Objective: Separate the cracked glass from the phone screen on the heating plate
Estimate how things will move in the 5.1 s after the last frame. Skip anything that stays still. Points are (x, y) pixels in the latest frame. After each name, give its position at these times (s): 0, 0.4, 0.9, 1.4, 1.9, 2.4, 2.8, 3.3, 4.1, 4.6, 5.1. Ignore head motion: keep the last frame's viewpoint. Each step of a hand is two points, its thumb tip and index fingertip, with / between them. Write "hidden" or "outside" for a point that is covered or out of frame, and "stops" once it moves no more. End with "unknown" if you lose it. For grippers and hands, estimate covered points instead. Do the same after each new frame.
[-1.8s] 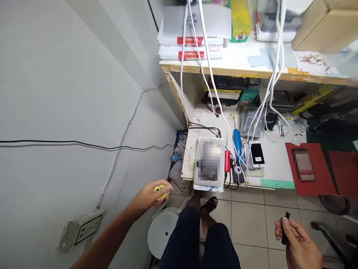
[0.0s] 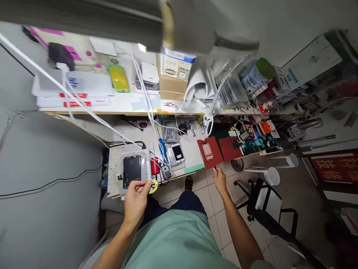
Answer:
small yellow wire spool: (153, 186) (183, 181) (188, 180) (191, 174) (191, 174) (191, 175) (191, 176) (192, 179) (173, 185) (30, 238) (80, 167)
small black stick tool: (215, 169) (218, 161) hidden hidden hidden hidden hidden (224, 154) (219, 162) (147, 169) (152, 135)
left hand: (153, 180)/(147, 182) (186, 176)/(178, 179) (186, 175)/(180, 179) (188, 171)/(184, 175) (190, 171)/(185, 176) (192, 172)/(185, 177) (191, 173)/(185, 178) (191, 176)/(185, 181) (173, 180)/(168, 183) (44, 220)/(22, 229) (73, 157)/(72, 159)
right hand: (211, 170)/(213, 168) (215, 162)/(215, 159) (211, 158)/(210, 154) (207, 150)/(207, 150) (209, 152)/(209, 150) (209, 148)/(208, 150) (211, 149)/(210, 148) (222, 154)/(221, 158) (218, 158)/(218, 165) (146, 171)/(147, 171) (148, 139)/(151, 137)

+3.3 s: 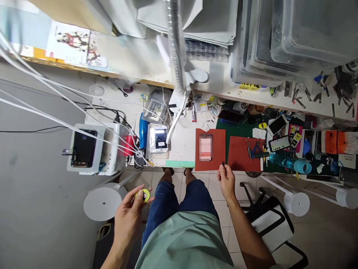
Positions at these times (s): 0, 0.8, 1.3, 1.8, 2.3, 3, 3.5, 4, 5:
small yellow wire spool: (145, 195) (90, 208) outside (18, 129) (10, 134) (66, 128) (78, 130) (80, 129) (59, 131)
small black stick tool: (223, 165) (200, 184) (96, 157) (124, 107) (91, 131) hidden hidden hidden hidden
left hand: (143, 192)/(143, 189) (88, 202)/(100, 193) outside outside/(9, 117) outside (53, 117)/(60, 118) (68, 122)/(74, 124) (75, 121)/(79, 122) (61, 148)/(51, 138)
right hand: (219, 165)/(217, 168) (199, 179)/(198, 185) (90, 161)/(97, 158) (116, 113)/(125, 110) (76, 141)/(87, 140) (122, 110)/(132, 107) (121, 113)/(130, 110) unknown

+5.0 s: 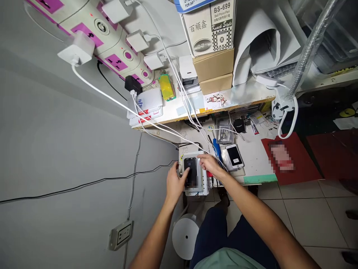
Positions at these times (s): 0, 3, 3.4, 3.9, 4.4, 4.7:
black phone display panel: (191, 172) (167, 217) (167, 220) (168, 224) stops
left hand: (185, 167)/(178, 162) (164, 200)/(158, 191) (165, 202)/(160, 191) (162, 207)/(159, 195) stops
right hand: (196, 157)/(197, 156) (207, 194)/(207, 187) (208, 194)/(208, 187) (197, 165)/(200, 160) (194, 161)/(197, 158) (196, 161)/(199, 158)

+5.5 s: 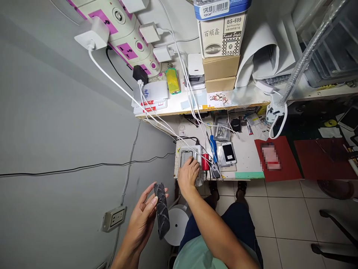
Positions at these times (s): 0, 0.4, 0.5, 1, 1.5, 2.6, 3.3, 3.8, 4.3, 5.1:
black phone display panel: (162, 211) (160, 211) (159, 210) (159, 210) (159, 209) (352, 259) outside outside outside (296, 194)
clear cracked screen glass with black border: (186, 161) (187, 161) (187, 161) (188, 163) (188, 176) outside (355, 202) (353, 182) hidden hidden
left hand: (158, 193)/(156, 184) (155, 194)/(154, 184) (155, 194)/(154, 183) (155, 194)/(154, 183) (156, 192)/(156, 180) outside/(315, 204) outside/(322, 172) unknown
right hand: (183, 166)/(190, 158) (184, 163)/(191, 158) (184, 163)/(191, 159) (182, 165)/(188, 162) (187, 173)/(188, 173) outside unknown

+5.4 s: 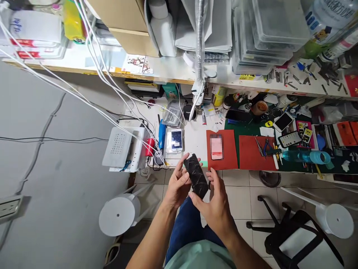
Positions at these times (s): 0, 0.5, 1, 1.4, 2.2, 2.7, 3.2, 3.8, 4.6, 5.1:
black phone display panel: (196, 176) (191, 174) (194, 176) (196, 176) (192, 179) (193, 176) (200, 169) (200, 170) (210, 174) (211, 169)
left hand: (189, 173)/(188, 154) (180, 168)/(184, 151) (182, 168)/(186, 152) (185, 169)/(189, 152) (180, 174)/(184, 153) (181, 168)/(187, 150) (191, 160)/(193, 147) (189, 161)/(193, 149) (207, 170)/(199, 151) (213, 169)/(199, 149)
right hand: (192, 193)/(211, 168) (210, 170)/(209, 166) (211, 173)/(210, 168) (211, 176)/(211, 164) (219, 179)/(214, 170) unknown

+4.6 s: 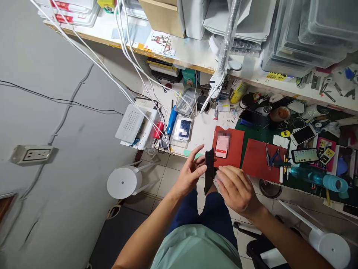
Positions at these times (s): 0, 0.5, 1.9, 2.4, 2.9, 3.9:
black phone display panel: (209, 171) (211, 167) (208, 178) (217, 175) (218, 181) (213, 180)
left hand: (207, 167)/(204, 146) (213, 167)/(204, 144) (212, 179)/(214, 175) (213, 177)/(214, 175) (202, 167)/(211, 164) (205, 173)/(216, 166)
right hand: (221, 184)/(214, 173) (210, 180)/(218, 158) (223, 179)/(213, 171) (224, 183)/(220, 177) (224, 185)/(221, 183) (220, 181)/(217, 183)

